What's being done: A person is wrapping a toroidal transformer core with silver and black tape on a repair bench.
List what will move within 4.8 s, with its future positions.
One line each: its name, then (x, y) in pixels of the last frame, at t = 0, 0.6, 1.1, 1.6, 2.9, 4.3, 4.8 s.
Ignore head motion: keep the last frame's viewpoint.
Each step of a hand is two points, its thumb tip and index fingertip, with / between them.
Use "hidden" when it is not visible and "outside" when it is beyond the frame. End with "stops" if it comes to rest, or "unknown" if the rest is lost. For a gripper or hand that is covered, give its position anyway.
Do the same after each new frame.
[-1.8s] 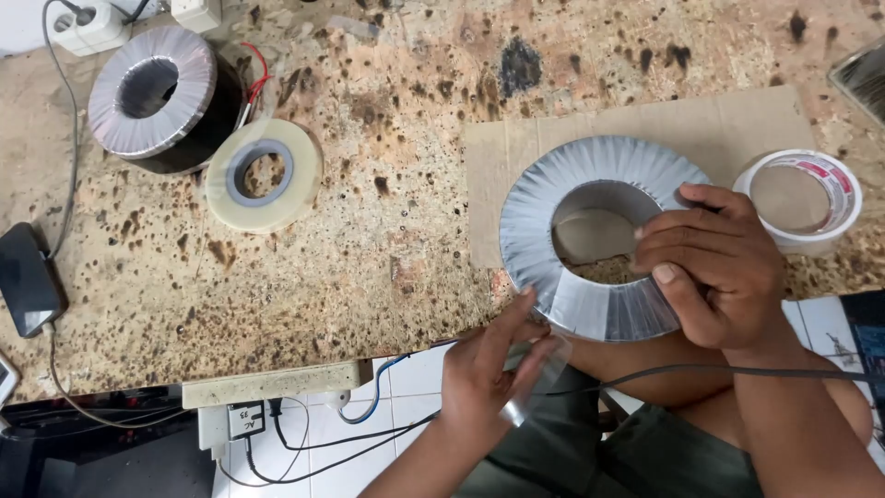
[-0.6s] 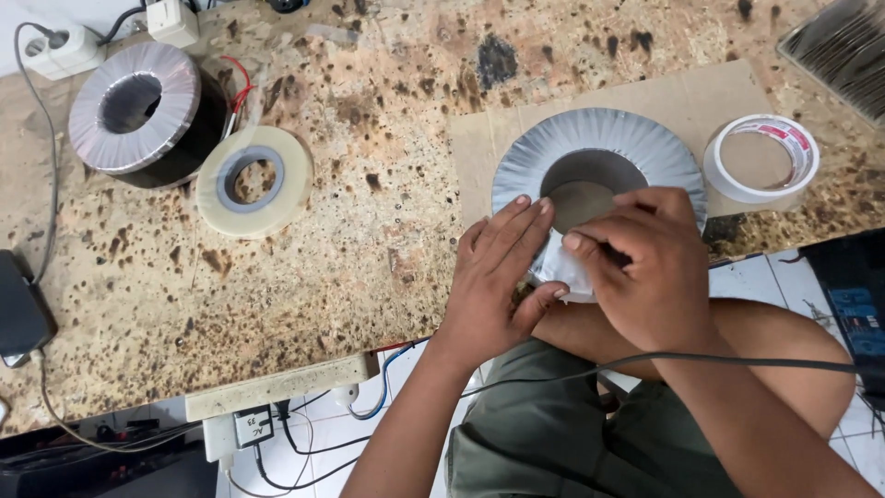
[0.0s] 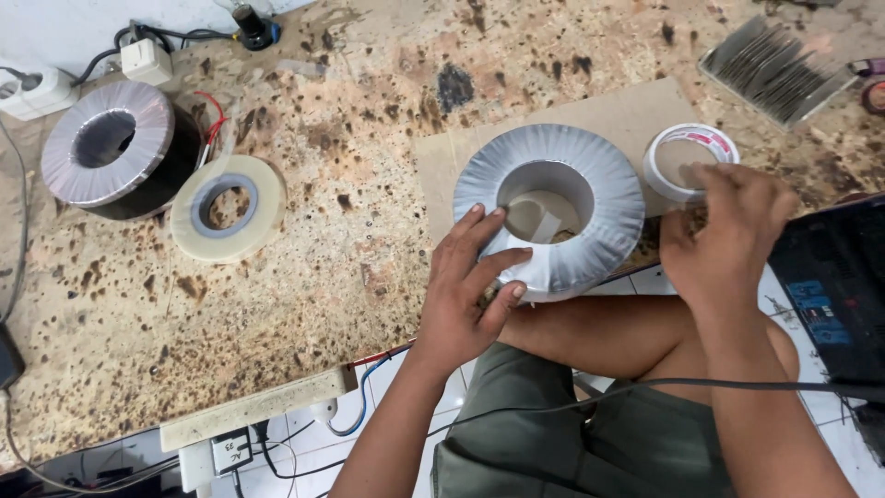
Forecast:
white tape roll with red print: (691, 162) (685, 305) (605, 368) (517, 358) (504, 359) (548, 429) hidden
left hand: (519, 283)/(527, 256) (519, 294)/(502, 247) (505, 363)/(499, 299) (552, 413)/(540, 382) (529, 400)/(530, 361) (525, 411)/(546, 426) (491, 373)/(459, 348)
right hand: (682, 207)/(691, 171) (722, 342)/(716, 305) (655, 348)/(627, 356) (587, 381)/(581, 333) (566, 409)/(581, 371) (580, 443)/(583, 436) unknown

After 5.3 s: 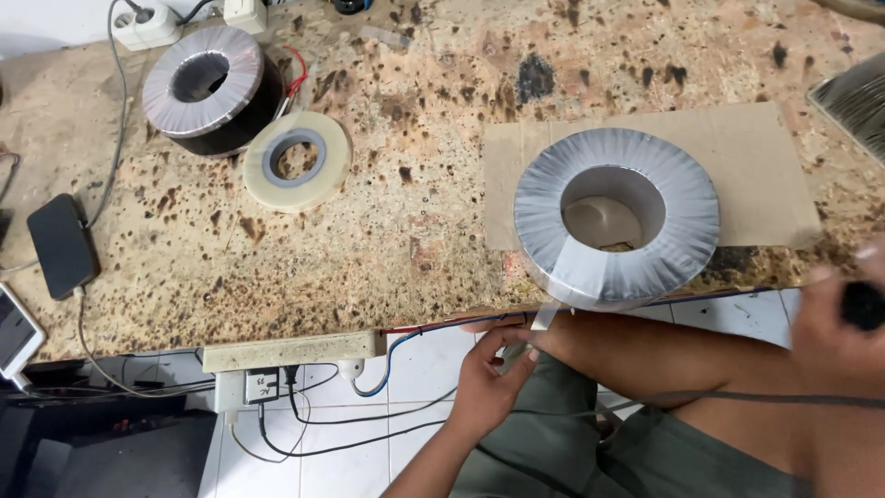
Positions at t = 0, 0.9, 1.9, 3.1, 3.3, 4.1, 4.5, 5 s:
small piece of white tape: hidden (588, 307) (640, 185) (654, 130) (629, 183) (599, 233) (588, 238) hidden
left hand: (533, 349)/(534, 343) (541, 323)/(552, 345) (576, 261)/(570, 258) (570, 236)/(594, 237) (568, 233)/(586, 239) (567, 240)/(563, 248) (565, 241)/(581, 237) (565, 236)/(584, 186)

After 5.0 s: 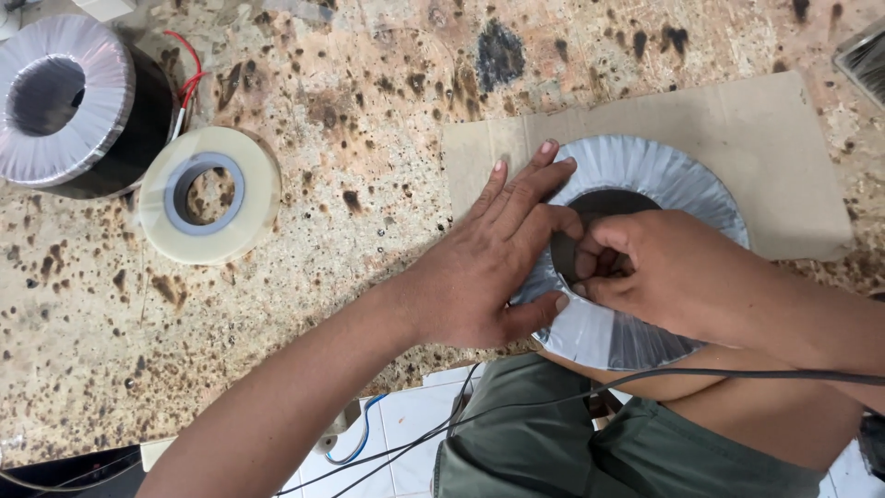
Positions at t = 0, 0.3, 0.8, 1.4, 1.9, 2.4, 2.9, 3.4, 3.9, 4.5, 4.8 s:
left hand: (556, 297)/(575, 235) (556, 294)/(567, 244) (568, 309)/(491, 235) (563, 293)/(495, 234) (565, 288)/(493, 230) (561, 292)/(495, 236) (547, 357)/(589, 272) (559, 357)/(581, 281) (553, 357)/(546, 253) (554, 358)/(538, 245) (547, 356)/(531, 246)
right hand: (582, 291)/(589, 287) (575, 282)/(551, 273) (570, 261)/(565, 266) (571, 268)/(589, 296) (587, 263)/(564, 270) (584, 382)/(573, 298) (584, 364)/(571, 294) (553, 374)/(651, 284) (553, 371)/(566, 277) (540, 364)/(594, 290) (540, 346)/(613, 308)

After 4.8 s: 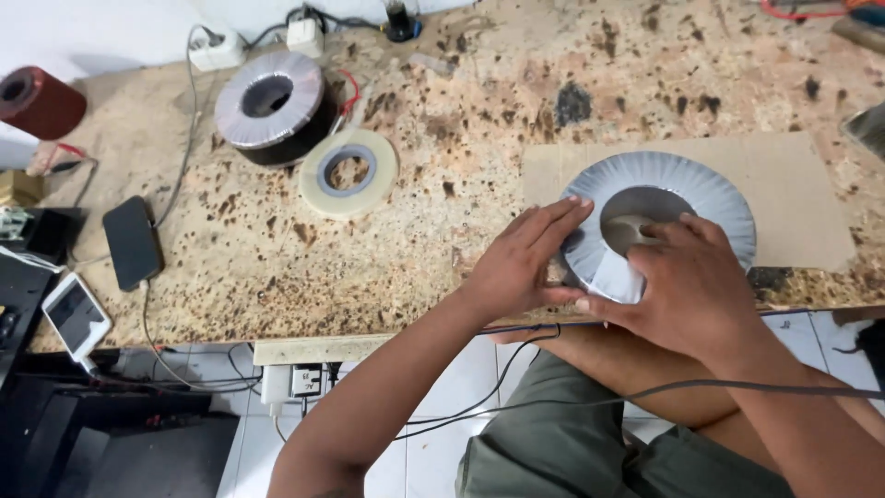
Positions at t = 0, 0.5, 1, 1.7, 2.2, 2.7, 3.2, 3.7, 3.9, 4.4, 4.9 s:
silver-wrapped toroidal core: (655, 230) (657, 239) (655, 230) (664, 198) (634, 103) (636, 103) (655, 102) (650, 81) (653, 77) (671, 110) (663, 121)
left hand: (588, 299)/(586, 205) (618, 327)/(635, 253) (716, 307)/(666, 267) (751, 244)/(674, 247) outside/(655, 57) (635, 24)/(623, 73) (636, 2)/(629, 84) (654, 69)/(650, 78) (657, 85)/(650, 80) (673, 170)/(661, 131) (664, 198)/(654, 159)
right hand: (582, 303)/(646, 284) (675, 434)/(675, 406) (654, 417)/(633, 407) (627, 396)/(621, 385) (635, 390)/(629, 379) (629, 388)/(621, 377) (628, 385)/(621, 380) (630, 390)/(623, 383) (630, 389)/(624, 384) (626, 388)/(621, 383) (632, 392)/(621, 387)

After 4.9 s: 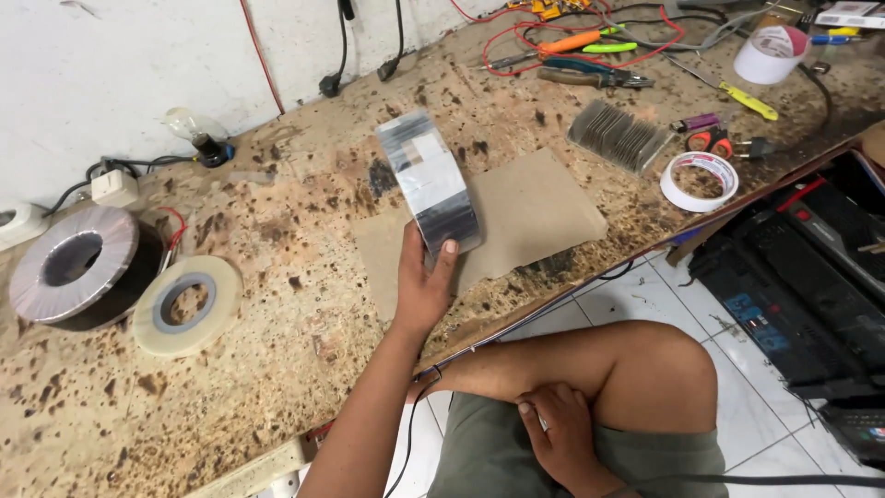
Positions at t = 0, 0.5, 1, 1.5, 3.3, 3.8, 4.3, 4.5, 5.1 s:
left hand: (452, 241)/(441, 212) (451, 240)/(440, 206) (455, 242)/(440, 210) (454, 240)/(434, 205) outside outside outside outside (251, 397)/(223, 388)
right hand: (523, 406)/(517, 404) (521, 407)/(516, 409) (526, 411)/(521, 410) (542, 389)/(535, 384) unknown

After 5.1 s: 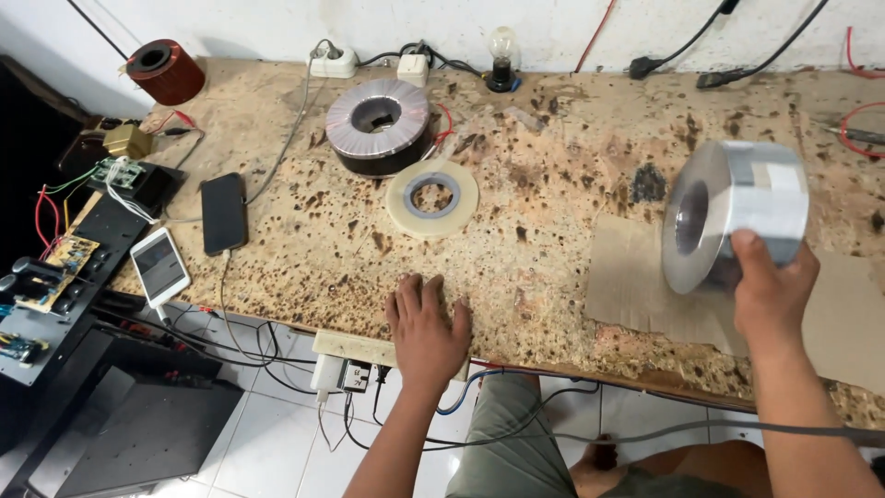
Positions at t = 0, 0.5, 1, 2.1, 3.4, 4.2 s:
silver-wrapped toroidal core: (734, 217) (733, 177) (729, 190) (767, 202) stops
yellowish clear tape roll with grey hub: (431, 198) (431, 198) (433, 196) (496, 478) outside (671, 494)
left hand: (460, 303)/(439, 280) (459, 270)/(419, 240) (466, 225)/(444, 204) (395, 479)/outside outside outside
right hand: (745, 231)/(749, 222) (759, 122)/(751, 139) (794, 142)/(755, 196) (731, 371)/(636, 309) outside/(633, 496) outside/(701, 457)

